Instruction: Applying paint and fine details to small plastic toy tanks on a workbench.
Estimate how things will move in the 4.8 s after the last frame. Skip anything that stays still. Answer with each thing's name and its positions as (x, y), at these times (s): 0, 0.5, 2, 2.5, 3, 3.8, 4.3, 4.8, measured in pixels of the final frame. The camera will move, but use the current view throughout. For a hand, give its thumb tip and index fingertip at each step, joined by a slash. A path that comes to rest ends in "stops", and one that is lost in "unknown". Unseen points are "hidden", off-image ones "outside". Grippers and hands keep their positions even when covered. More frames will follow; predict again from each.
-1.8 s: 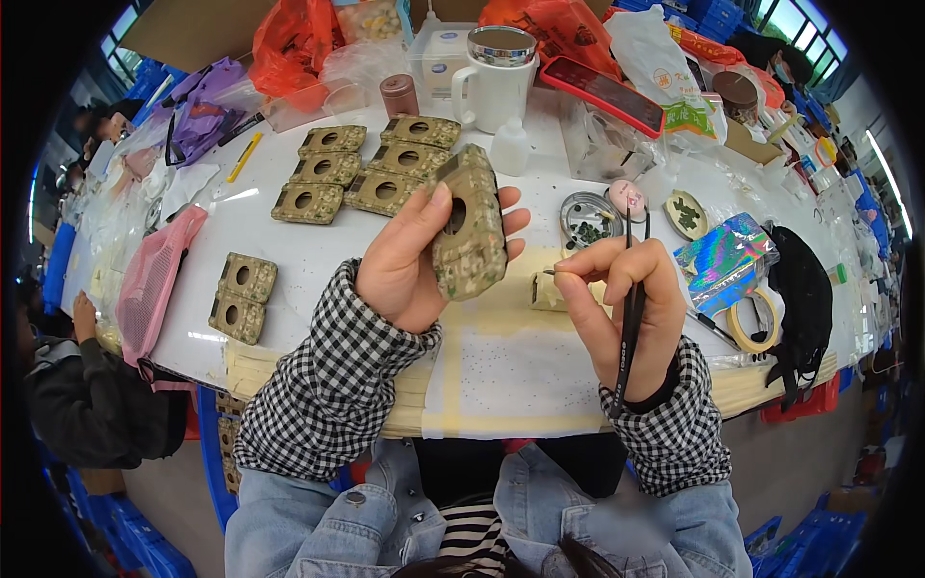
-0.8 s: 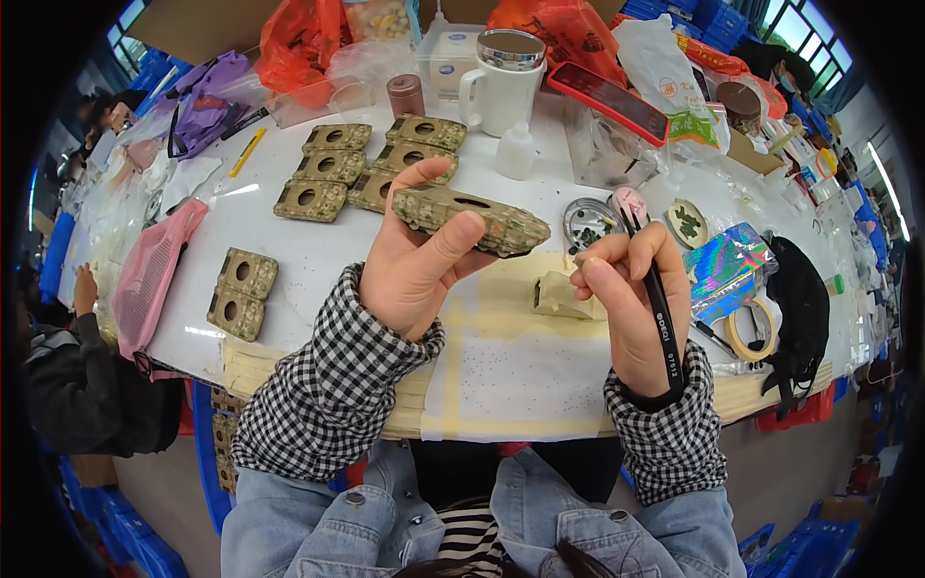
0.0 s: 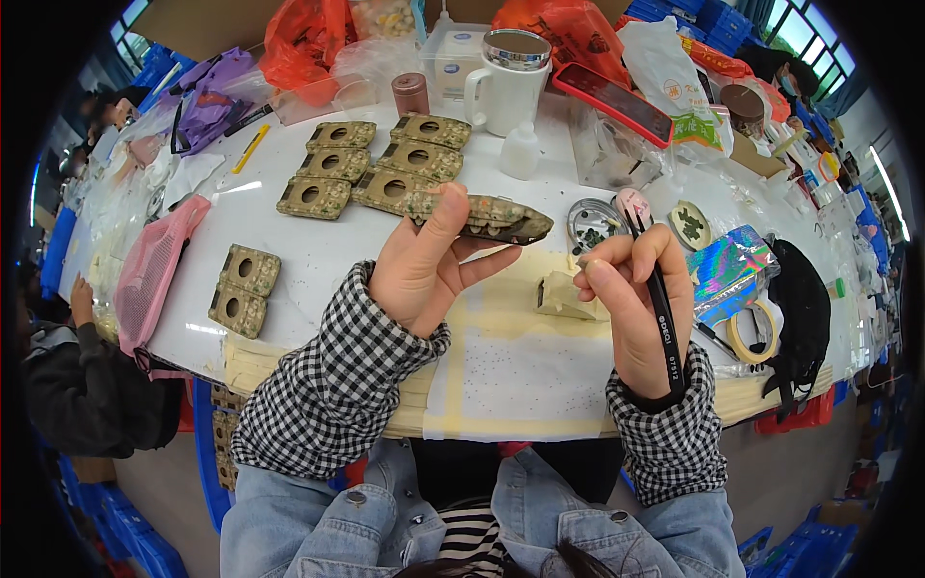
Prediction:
camouflage toy tank hull: (478, 217) (477, 199) (488, 233) (492, 238) (492, 239) (454, 216) (418, 179) (427, 177)
black tweezers: (659, 303) hidden (656, 304) (656, 305) (656, 304) (657, 303) (619, 238) (585, 200)
tiny dark green plastic part: (578, 263) hidden (579, 264) (579, 265) (580, 264) (578, 262) (558, 227) hidden
left hand: (444, 185)/(480, 190) (409, 169)/(479, 185) (515, 265)/(474, 184) (521, 271)/(480, 195) (525, 272)/(482, 193) (504, 245)/(453, 177) (430, 163)/(395, 148) (427, 157)/(407, 146)

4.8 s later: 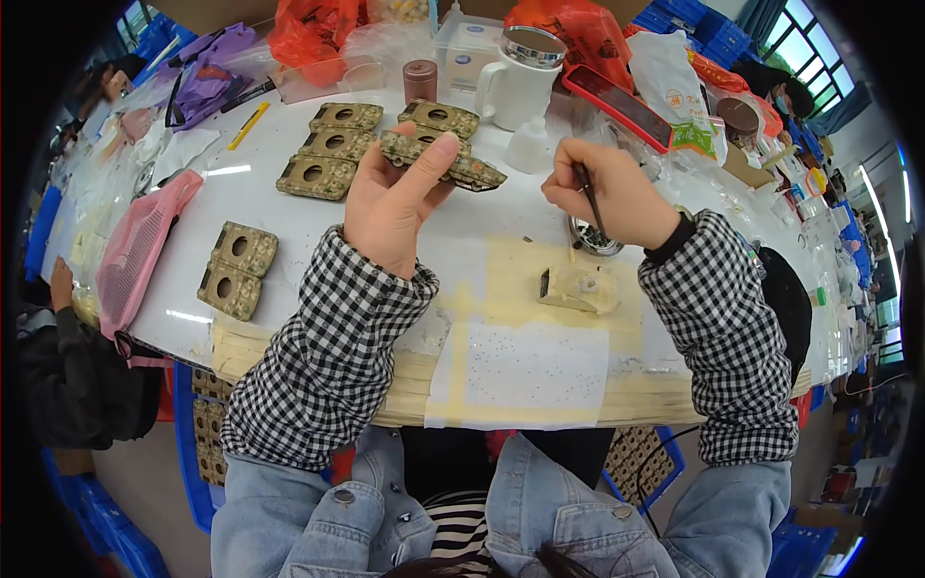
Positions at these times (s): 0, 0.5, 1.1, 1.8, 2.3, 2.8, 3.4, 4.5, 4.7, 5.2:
camouflage toy tank hull: (442, 160) (467, 172) (452, 195) (455, 186) (459, 186) (461, 187) (441, 174) (399, 153) stops
black tweezers: (590, 195) (711, 245) (677, 251) (552, 228) (555, 224) (559, 223) (564, 209) (555, 212) (549, 213) (561, 210)
left hand: (447, 139)/(422, 129) (434, 143)/(458, 138) (425, 166)/(453, 159) (426, 160)/(452, 145) (430, 160)/(455, 143) (433, 161)/(457, 143) (407, 150)/(441, 138) (365, 138)/(391, 121) stops
right hand: (555, 193)/(576, 186) (671, 203)/(677, 217) (630, 229)/(660, 237) (531, 248)/(540, 226) (534, 248)/(545, 224) (541, 242)/(547, 222) (537, 219)/(556, 205) (542, 218)/(547, 203) (547, 205)/(544, 195) (547, 205)/(552, 197)

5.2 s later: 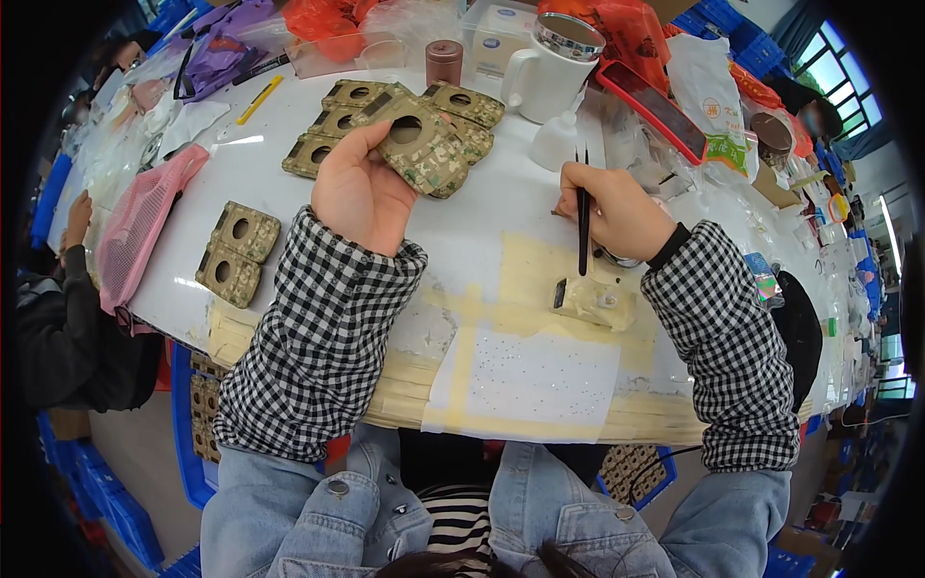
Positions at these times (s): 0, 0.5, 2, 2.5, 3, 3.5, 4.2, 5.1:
camouflage toy tank hull: (413, 140) hidden (564, 334) (561, 371) (562, 358) (552, 280) (537, 221) (543, 194)
black tweezers: (582, 214) (590, 213) (745, 330) (670, 378) (708, 354) (703, 336) (702, 320) (670, 316)
right hand: (568, 207)/(575, 200) (570, 207)/(585, 203) (770, 350)/(723, 299) (594, 440)/(662, 346) (697, 420)/(689, 323) (710, 406)/(676, 307) (678, 274)/(677, 272) (634, 282)/(642, 269)

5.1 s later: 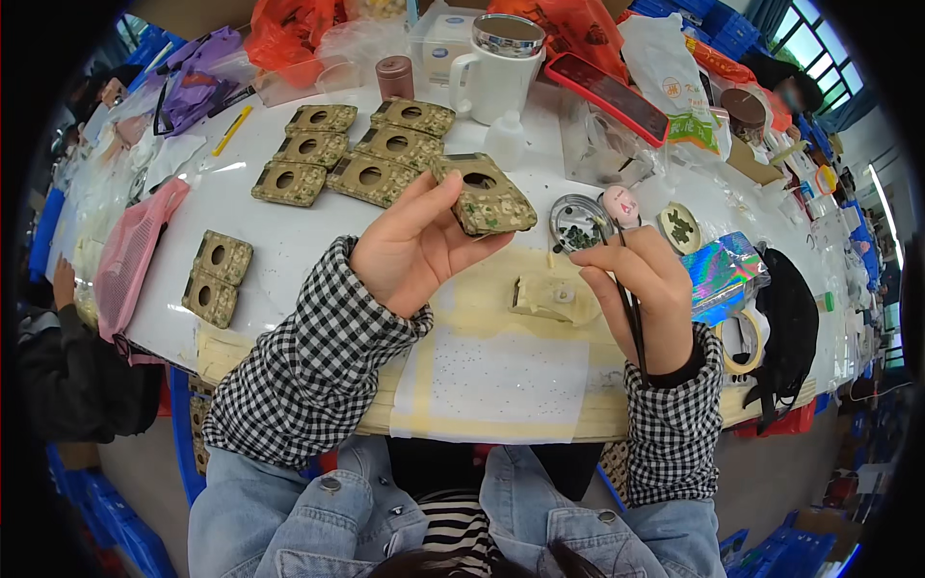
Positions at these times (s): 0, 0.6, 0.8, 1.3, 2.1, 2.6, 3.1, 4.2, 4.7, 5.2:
camouflage toy tank hull: (484, 194) (476, 192) (474, 192) (476, 195) (513, 223) (529, 254) hidden (490, 203) (486, 192) (482, 191)
black tweezers: (630, 303) (630, 304) (621, 311) (625, 313) (684, 322) (656, 332) (648, 331) (636, 312) (658, 329) (562, 390)
thin glue applicator needle with tan handle: (549, 260) (549, 260) (549, 260) (566, 286) (619, 278) (607, 290) (598, 286) (588, 273) (568, 277) (568, 277)
left hand: (444, 170)/(483, 168) (428, 166)/(473, 175) (426, 164)/(472, 174) (428, 166)/(476, 178) (479, 202)/(511, 187) (506, 228)/(523, 192) unknown
right hand: (589, 271)/(594, 257) (584, 278)/(594, 263) (575, 293)/(589, 277) (580, 292)/(593, 278) (642, 274)/(637, 261) (607, 291)/(618, 274) (599, 286)/(608, 273) (605, 271)/(618, 267) (624, 304)/(631, 244) (518, 404)/(516, 378)

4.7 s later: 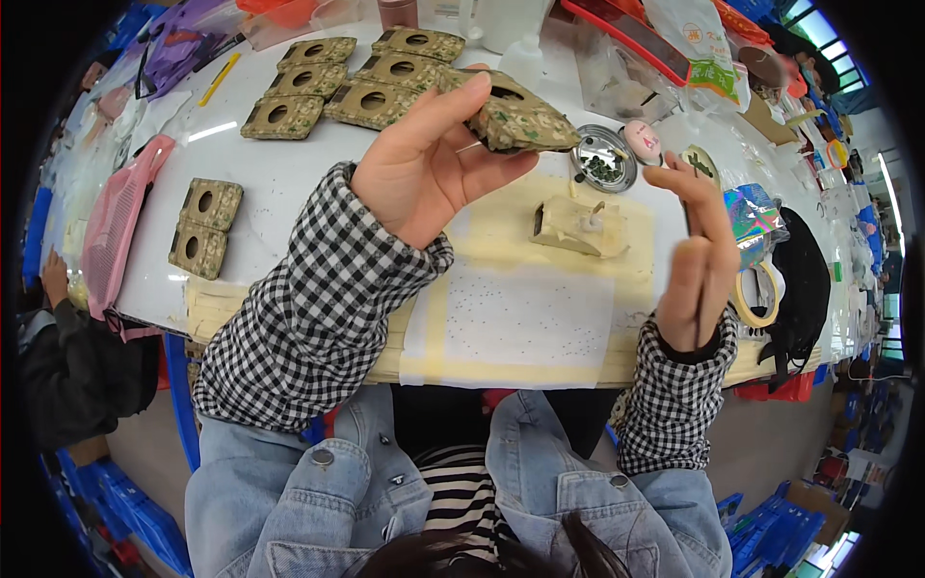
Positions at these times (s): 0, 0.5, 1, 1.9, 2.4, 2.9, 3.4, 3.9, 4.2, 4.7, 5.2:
black tweezers: (697, 267) (591, 331) (568, 296) (571, 287) (569, 286) (568, 286) (571, 285) (569, 293) (569, 292) (580, 281) (671, 218)
right hand: (665, 236)/(665, 176) (542, 346)/(540, 317) (521, 312)/(510, 305) (526, 297)/(516, 292) (524, 298)/(514, 292) (525, 297)/(515, 291) (525, 295)/(515, 289) (520, 301)/(515, 290) (522, 298)/(515, 290) (550, 280)/(534, 281) (674, 196)/(621, 212)

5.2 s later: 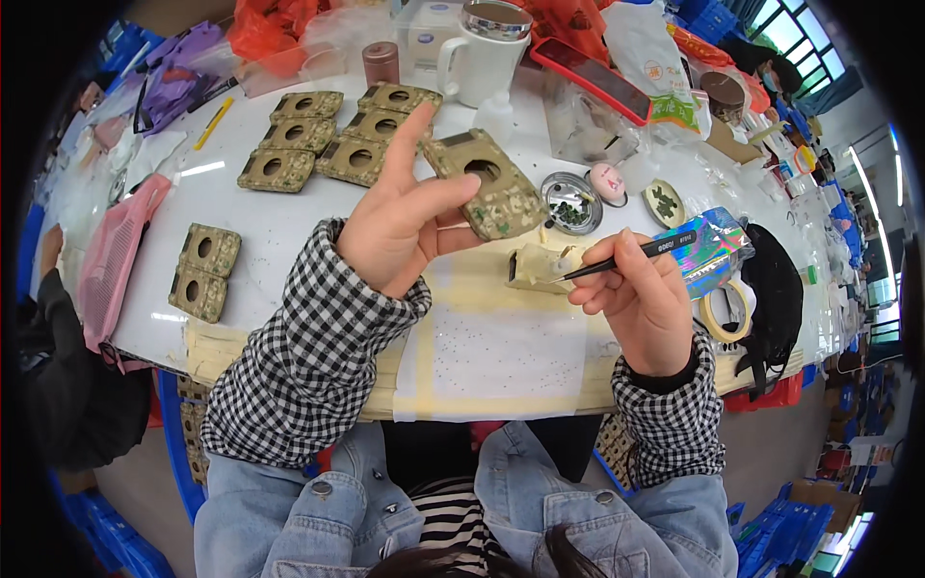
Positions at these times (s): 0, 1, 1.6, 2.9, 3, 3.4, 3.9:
camouflage toy tank hull: (486, 184) (513, 241) (515, 237) (513, 249) (513, 249) (512, 250) (514, 238)
black tweezers: (630, 256) (583, 344) (654, 263) hidden hidden (632, 241) (638, 269)
left hand: (467, 178)/(452, 130) (508, 231)/(518, 244) (514, 224)/(527, 241) (520, 240)/(529, 249) (520, 240)/(528, 249) (519, 242)/(529, 248) (495, 244)/(528, 218)
right hand: (632, 236)/(586, 254) (542, 315)/(549, 283) (622, 263)/(598, 237) unknown

